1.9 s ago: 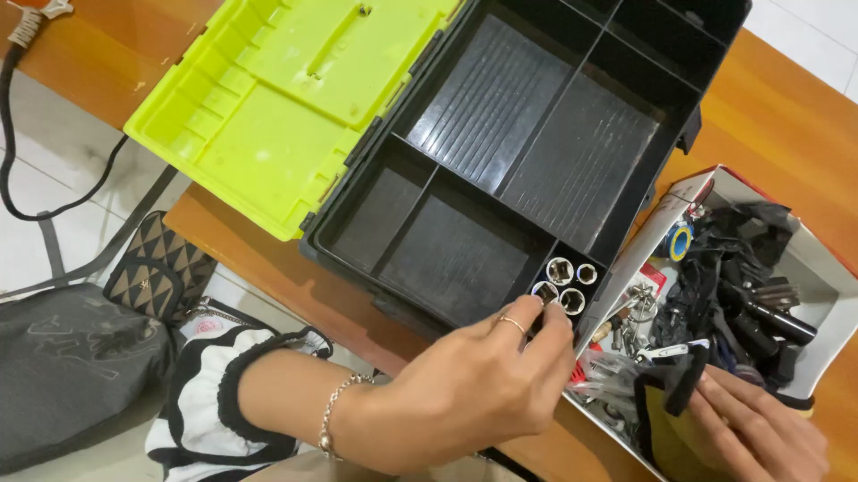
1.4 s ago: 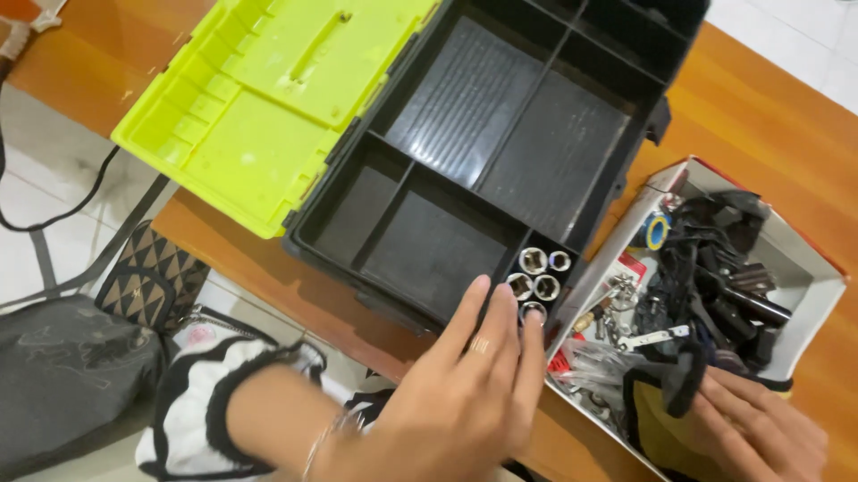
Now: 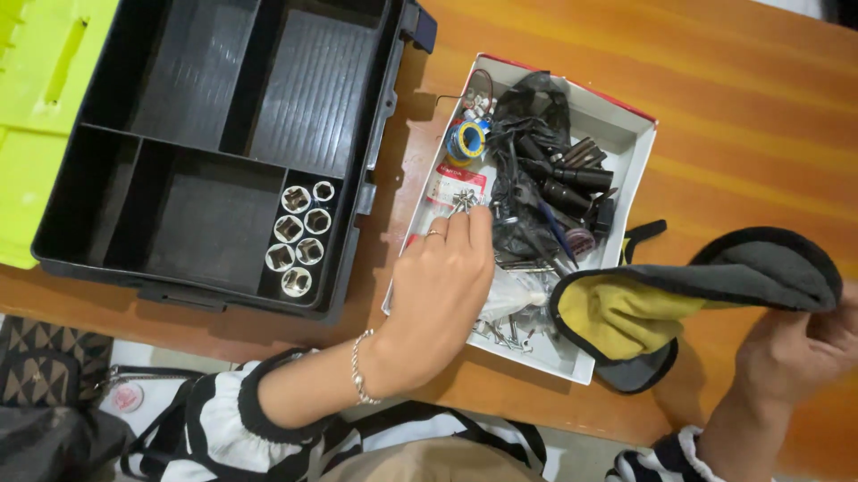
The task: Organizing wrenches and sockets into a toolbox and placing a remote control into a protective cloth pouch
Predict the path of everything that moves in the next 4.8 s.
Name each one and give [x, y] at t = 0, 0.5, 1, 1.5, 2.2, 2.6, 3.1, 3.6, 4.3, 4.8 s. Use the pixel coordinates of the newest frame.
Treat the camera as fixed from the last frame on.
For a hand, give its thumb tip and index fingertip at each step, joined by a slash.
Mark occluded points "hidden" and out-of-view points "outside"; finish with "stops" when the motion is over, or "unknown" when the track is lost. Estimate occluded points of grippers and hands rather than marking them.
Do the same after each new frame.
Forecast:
silver open-end wrench: [568, 246] [687, 259] [614, 222] [592, 233] [527, 277] [558, 259] [563, 256] [569, 252] [641, 219] [530, 256]
yellow and grey cloth: [677, 301] [610, 272] [581, 277] [615, 275] [568, 324] [571, 319] [557, 332] [575, 321] [573, 299] [560, 326]
left hand: [468, 237]/[469, 238] [600, 282]/[595, 267] [557, 270]/[537, 271] [543, 279]/[531, 275] [537, 283]/[531, 318] [536, 276]/[530, 311] [530, 260]/[525, 293] [531, 272]/[519, 303] [539, 268]/[531, 246] [526, 288]/[526, 278]
right hand: [800, 285]/[819, 272] [683, 245]/[666, 233] [617, 217]/[619, 218] [697, 234]/[716, 224] [550, 294]/[531, 274] [625, 278]/[591, 254] [538, 292]/[520, 260] [625, 238]/[605, 232] [605, 239]/[602, 238] [585, 252]/[574, 255]

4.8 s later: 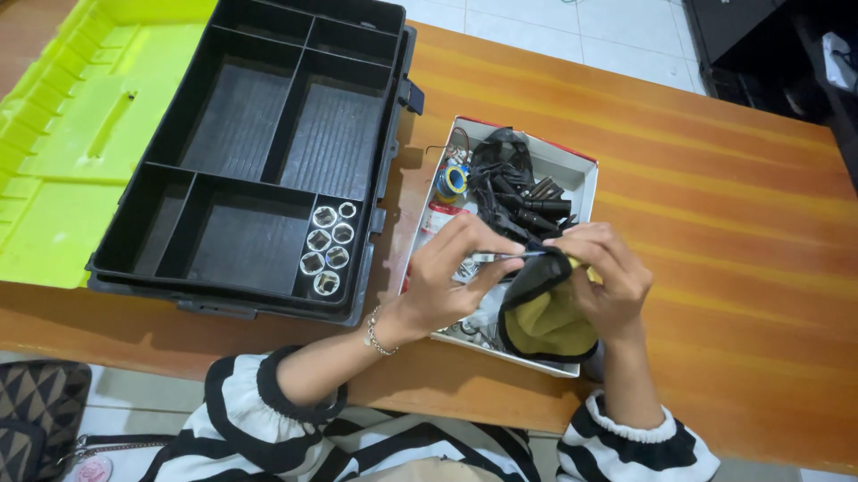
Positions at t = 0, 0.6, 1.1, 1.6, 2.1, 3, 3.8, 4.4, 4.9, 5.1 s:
silver open-end wrench: [516, 254] [559, 242] [566, 248] [565, 233] [588, 234] [523, 252] [569, 241] [567, 240] [563, 254] [557, 252]
yellow and grey cloth: [547, 305] [568, 292] [578, 291] [599, 277] [571, 283] [545, 303] [598, 282] [566, 285] [581, 285] [585, 280]
left hand: [519, 260]/[518, 249] [519, 259]/[506, 259] [518, 265]/[510, 265] [518, 260]/[515, 255] [529, 261]/[512, 262] [537, 277]/[527, 238] [515, 263]/[509, 257] [526, 269]/[511, 268] [526, 279]/[514, 279] [531, 267]/[506, 271]
right hand: [559, 242]/[551, 246] [605, 222]/[615, 222] [622, 219]/[630, 233] [656, 209]/[649, 217] [613, 227]/[603, 215] [564, 234]/[543, 233] [655, 201]/[649, 203] [621, 231]/[602, 210] [642, 231]/[625, 215] [647, 230]/[642, 207]

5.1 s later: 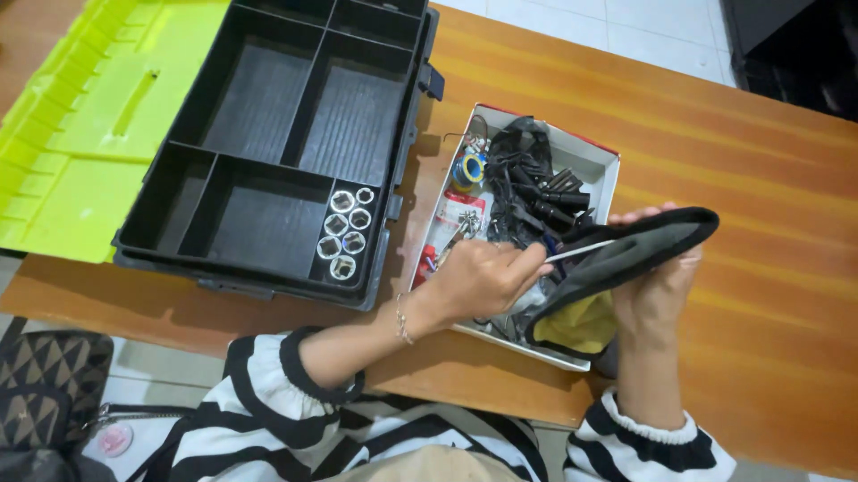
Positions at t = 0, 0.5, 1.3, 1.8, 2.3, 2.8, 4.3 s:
silver open-end wrench: [576, 252] [585, 240] [590, 241] [629, 232] [532, 314] [418, 362] [254, 175]
yellow and grey cloth: [603, 281] [566, 293] [616, 282] [581, 295] [565, 313] [546, 312] [534, 263]
left hand: [549, 266]/[523, 268] [538, 266]/[526, 262] [542, 272]/[524, 267] [559, 265]/[559, 210] [504, 321]/[505, 312] [369, 391]/[374, 364] [219, 161]/[206, 155]
right hand: [670, 233]/[666, 210] [595, 244]/[583, 227] [685, 211]/[670, 212] [629, 233]/[609, 232] [576, 293]/[556, 278] [547, 347]/[527, 325] [547, 233]/[540, 214]

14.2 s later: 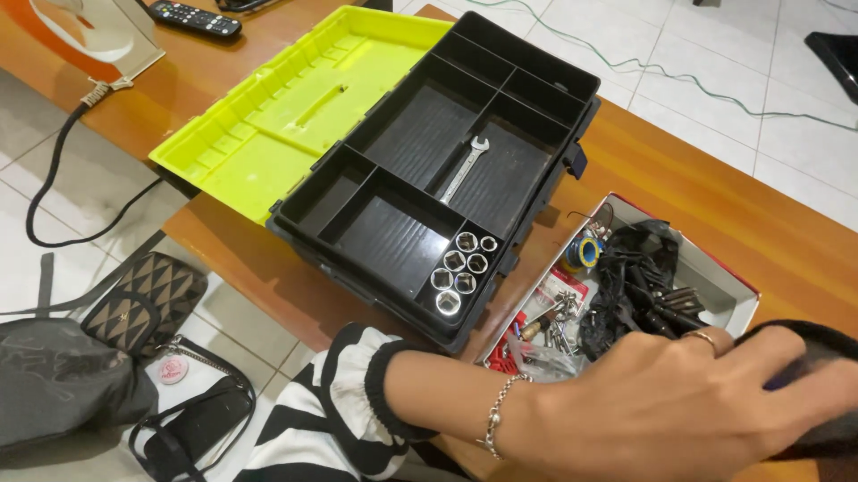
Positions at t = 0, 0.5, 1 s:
dark blue pen-like tool: [784, 375] [805, 380] [829, 386]
left hand: [787, 378]/[843, 371] [813, 353]/[788, 388] [769, 339]/[759, 367]

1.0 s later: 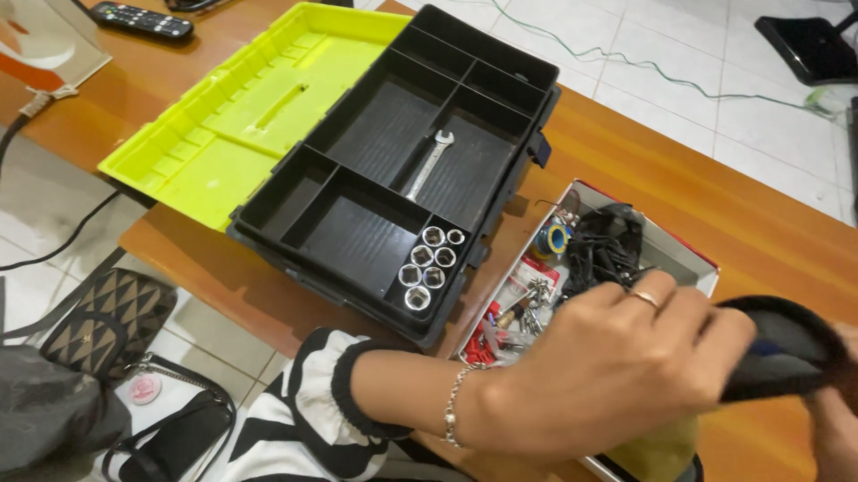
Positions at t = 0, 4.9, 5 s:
yellow and grey cloth: [757, 361] hidden outside
dark blue pen-like tool: [761, 348] [542, 425] [542, 425]
left hand: [708, 308]/[701, 335] [631, 327]/[628, 322] [619, 334]/[620, 334]

